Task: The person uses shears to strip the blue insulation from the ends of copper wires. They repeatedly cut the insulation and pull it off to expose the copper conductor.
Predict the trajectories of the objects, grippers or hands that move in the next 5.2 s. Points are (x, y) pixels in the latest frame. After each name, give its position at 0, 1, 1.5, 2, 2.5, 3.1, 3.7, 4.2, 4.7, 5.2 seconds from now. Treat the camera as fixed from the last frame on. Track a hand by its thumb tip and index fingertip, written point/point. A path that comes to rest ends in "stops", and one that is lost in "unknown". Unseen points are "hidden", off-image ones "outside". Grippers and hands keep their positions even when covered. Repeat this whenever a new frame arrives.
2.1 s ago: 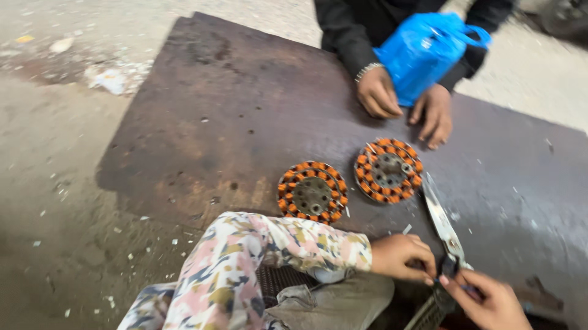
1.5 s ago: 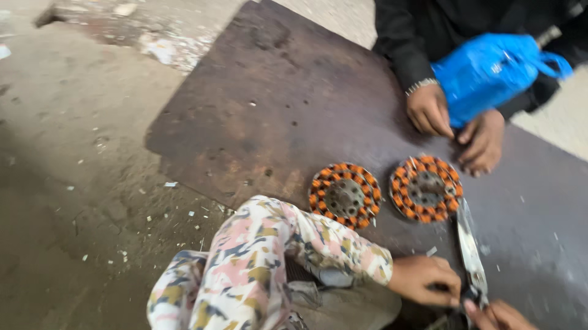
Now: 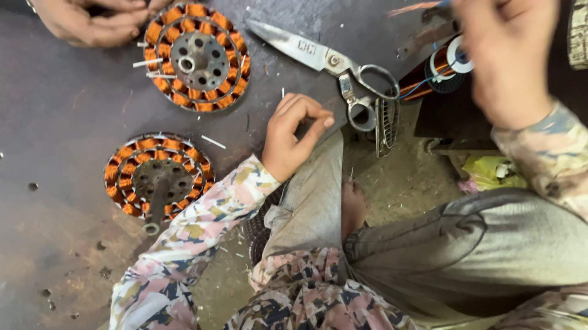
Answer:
blue insulated copper wire: (441, 5) (327, 111) (336, 115) (337, 121) (332, 119) (330, 115) (330, 114) (332, 109) (331, 119) (326, 113)
left hand: (329, 120)/(320, 118) (313, 103)/(316, 97) (321, 107)/(322, 102) (317, 109)/(318, 105) (316, 108)/(318, 106) (315, 107)/(316, 103) (314, 107)/(316, 103) (313, 101)/(317, 97) (309, 100)/(312, 97) (315, 104)/(317, 98)
right hand: outside/(445, 19) (342, 126)/(332, 129) (340, 136)/(352, 130) (390, 73)/(378, 61) (442, 80)/(478, 65) (462, 66)/(496, 48) (500, 49)/(558, 18) (510, 20)/(513, 3) (342, 106)/(345, 98) (323, 134)/(344, 130)

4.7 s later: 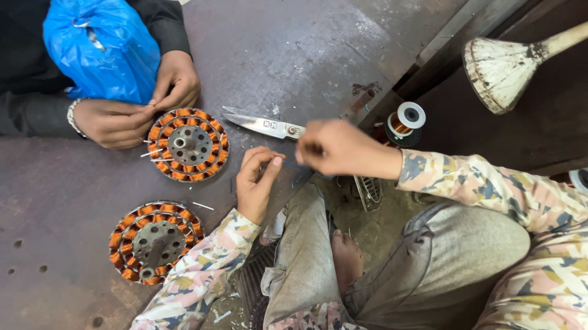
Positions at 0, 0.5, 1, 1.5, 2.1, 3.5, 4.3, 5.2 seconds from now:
blue insulated copper wire: (300, 174) (295, 170) (300, 172) (295, 173) (296, 174) (295, 192) (300, 178) (296, 171)
right hand: (302, 162)/(303, 155) (296, 187)/(314, 181) (297, 190)/(317, 184) (296, 187)/(308, 188) (300, 185)/(308, 187) (299, 185)/(294, 189) (298, 184)/(294, 191) (298, 184)/(312, 180)

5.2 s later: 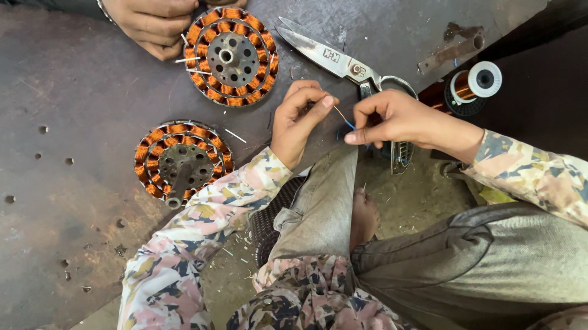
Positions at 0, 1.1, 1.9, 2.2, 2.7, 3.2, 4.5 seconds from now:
blue insulated copper wire: (351, 126) (350, 135) (352, 134) (358, 138) (360, 128) (350, 122) (348, 114)
left hand: (327, 104)/(330, 102) (328, 106)/(333, 102) (331, 106)/(330, 105) (330, 104)/(325, 109) (330, 106)/(330, 89) (335, 110)/(331, 112) (338, 111)/(335, 106)
right hand: (350, 142)/(366, 141) (348, 147)/(359, 148) (349, 143)/(359, 146) (355, 136)/(358, 145) (354, 119)/(353, 131) (353, 127)/(359, 137) (355, 114)/(365, 124)

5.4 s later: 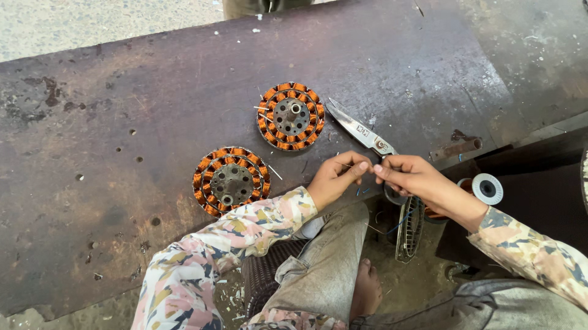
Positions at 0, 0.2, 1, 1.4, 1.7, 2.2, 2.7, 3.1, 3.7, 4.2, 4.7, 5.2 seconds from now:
large metal shears: (379, 144) (379, 144) (379, 144) (379, 144) (379, 144) (383, 139) (391, 149) (413, 163) (407, 181) (405, 176) (406, 166) (411, 163)
blue insulated copper wire: (373, 170) (377, 169) (377, 168) (373, 159) (370, 156) (365, 169) (381, 205) (380, 171) (380, 171) (381, 150) (378, 148) (389, 141)
left hand: (363, 166)/(368, 168) (366, 169)/(370, 164) (361, 164)/(366, 163) (364, 161)/(367, 156) (358, 154)/(360, 152) (364, 163)/(365, 160) (364, 200)/(373, 204) (371, 175)/(381, 176) (374, 176)/(376, 174) (376, 158)/(370, 154) (374, 156)/(376, 145) (373, 155)/(378, 147)
right hand: (378, 169)/(383, 185) (381, 164)/(384, 180) (383, 166)/(387, 181) (384, 164)/(380, 173) (387, 155)/(389, 155) (393, 182)/(411, 159) (404, 191)/(413, 178) (402, 210)/(405, 198) (378, 221)/(382, 197) (409, 233)/(409, 202) (402, 201)/(419, 190) (407, 200)/(430, 181)

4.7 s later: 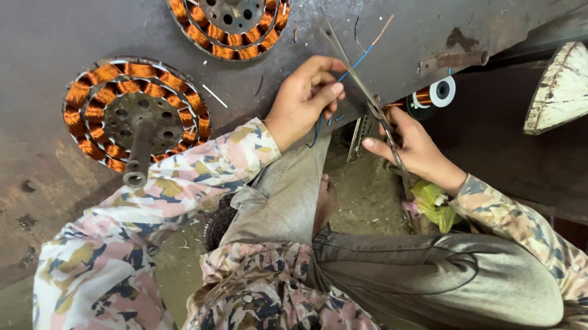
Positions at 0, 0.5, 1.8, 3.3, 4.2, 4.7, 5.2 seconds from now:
large metal shears: (372, 103) (379, 99) (378, 94) (373, 100) (349, 91) (433, 78) (475, 95)
blue insulated copper wire: (344, 77) (360, 69) (348, 61) (345, 75) (323, 68) (499, 19) outside
left hand: (338, 88)/(342, 72) (337, 87)/(344, 76) (333, 87)/(339, 83) (335, 82)/(335, 98) (346, 82)/(330, 80) (495, 46)/(460, 65) outside/(572, 21)
right hand: (364, 148)/(384, 133) (370, 146)/(397, 122) (394, 133)/(405, 119) (382, 143)/(395, 110) (369, 145)/(363, 126) (411, 145)/(422, 135) (440, 162)/(482, 157)

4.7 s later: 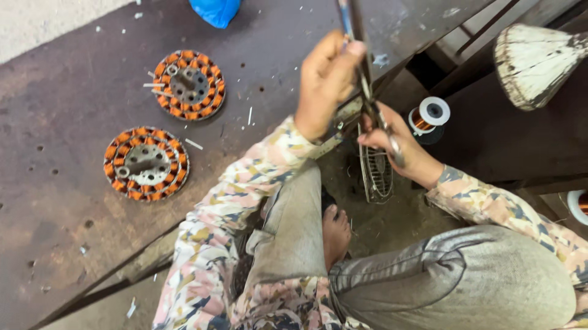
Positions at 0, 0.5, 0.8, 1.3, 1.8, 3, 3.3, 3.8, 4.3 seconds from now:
large metal shears: (365, 82) (390, 83) (380, 69) (328, 60) (341, 60) (265, 57) (299, 34) (335, 65) (326, 101)
blue insulated copper wire: (346, 32) (350, 2) outside (274, 66) (257, 68) outside outside outside (435, 2)
left hand: (355, 47)/(342, 66) (334, 25)/(328, 25) (340, 45)/(320, 3) outside/(228, 14) outside/(243, 18) outside/(208, 10) outside/(231, 7) outside (400, 23)/(410, 35)
right hand: (363, 136)/(371, 126) (376, 139)/(412, 125) (370, 137)/(397, 126) (325, 115)/(347, 117) (332, 131)/(363, 102) (268, 136)/(273, 112) (271, 139)/(277, 125) (318, 117)/(316, 116) (324, 111)/(315, 114)

